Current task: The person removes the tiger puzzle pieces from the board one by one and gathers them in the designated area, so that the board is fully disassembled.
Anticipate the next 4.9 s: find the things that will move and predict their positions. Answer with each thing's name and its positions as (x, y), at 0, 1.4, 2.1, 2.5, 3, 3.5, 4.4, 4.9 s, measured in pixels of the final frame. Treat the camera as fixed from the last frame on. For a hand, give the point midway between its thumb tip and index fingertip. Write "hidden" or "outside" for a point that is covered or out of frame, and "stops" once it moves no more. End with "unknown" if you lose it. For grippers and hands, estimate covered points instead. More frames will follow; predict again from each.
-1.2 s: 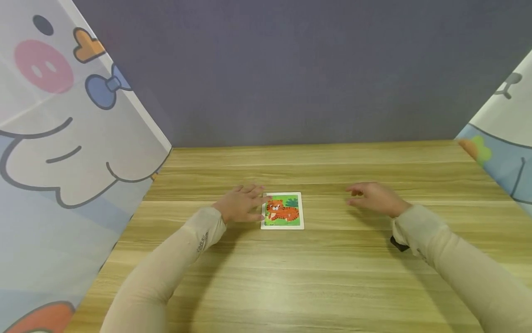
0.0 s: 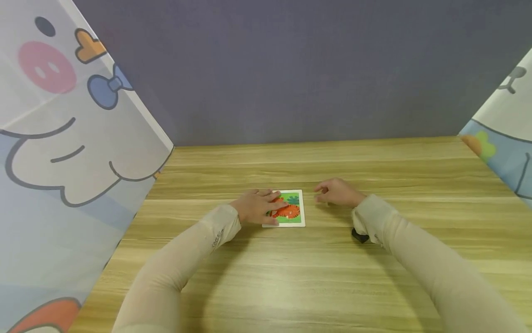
right hand: (316, 197) (300, 199) (299, 200) stops

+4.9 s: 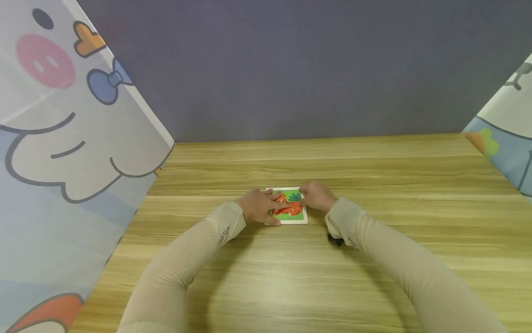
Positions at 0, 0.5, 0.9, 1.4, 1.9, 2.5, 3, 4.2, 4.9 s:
green puzzle piece with teal leaves: (295, 195) (295, 195) (295, 195) (295, 195) (295, 195) (294, 194) (293, 192) (306, 190) (325, 186)
right hand: (300, 200) (299, 198) (298, 198) (299, 199) (299, 197) (300, 195) (297, 191) (309, 188) (328, 185)

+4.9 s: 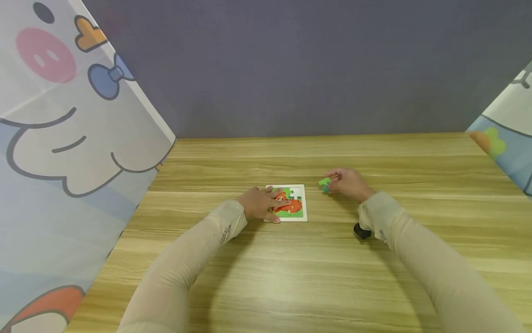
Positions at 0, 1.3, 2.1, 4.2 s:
green puzzle piece with teal leaves: (325, 185) (354, 178) (361, 184) (362, 189)
right hand: (328, 183) (362, 174) (373, 181) (371, 189)

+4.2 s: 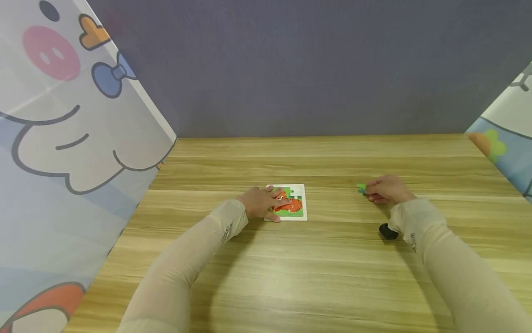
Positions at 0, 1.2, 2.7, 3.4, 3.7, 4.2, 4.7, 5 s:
right hand: (371, 189) (322, 192) (300, 202) stops

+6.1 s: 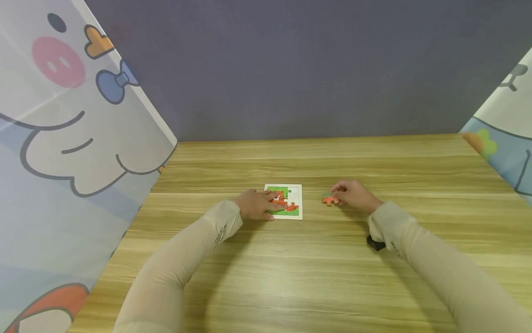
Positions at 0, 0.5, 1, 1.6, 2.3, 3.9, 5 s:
orange puzzle piece with teal tips: (330, 199) (346, 198) (358, 200) (363, 200) (365, 202) hidden hidden
right hand: (334, 196) (352, 194) (366, 197) (373, 195) (374, 197) unknown

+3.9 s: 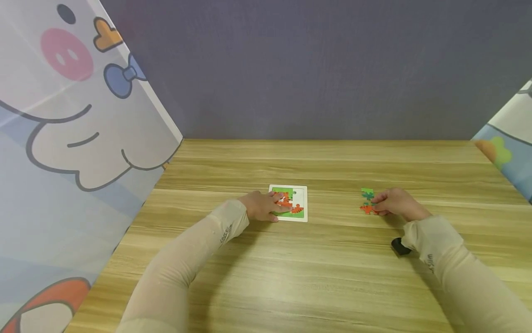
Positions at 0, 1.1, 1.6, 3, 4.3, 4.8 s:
orange puzzle piece with green edge: (298, 213) (298, 213) (298, 213) (298, 213) (297, 212) (313, 209)

